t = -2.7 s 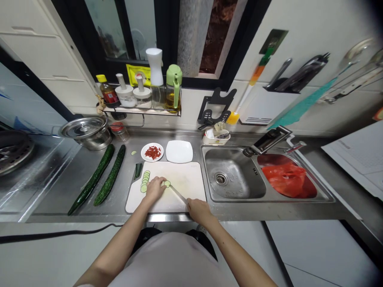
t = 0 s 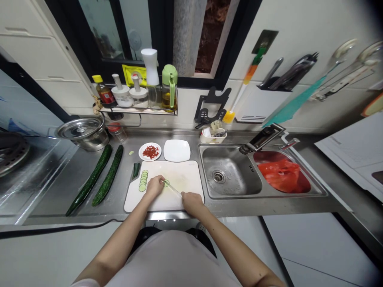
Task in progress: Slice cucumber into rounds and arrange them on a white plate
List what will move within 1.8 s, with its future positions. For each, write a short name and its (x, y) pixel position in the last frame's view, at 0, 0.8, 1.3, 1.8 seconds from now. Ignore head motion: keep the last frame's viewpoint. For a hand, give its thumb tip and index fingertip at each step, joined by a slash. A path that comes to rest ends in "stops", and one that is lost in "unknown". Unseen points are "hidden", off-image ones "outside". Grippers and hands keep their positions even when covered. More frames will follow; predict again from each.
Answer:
left hand: (162, 183)/(164, 181) (161, 183)/(164, 180) (165, 182)/(164, 181) (159, 186)/(158, 186)
right hand: (186, 199)/(183, 198) (188, 197)/(185, 197) (190, 201)/(188, 203) (190, 201)/(190, 204)

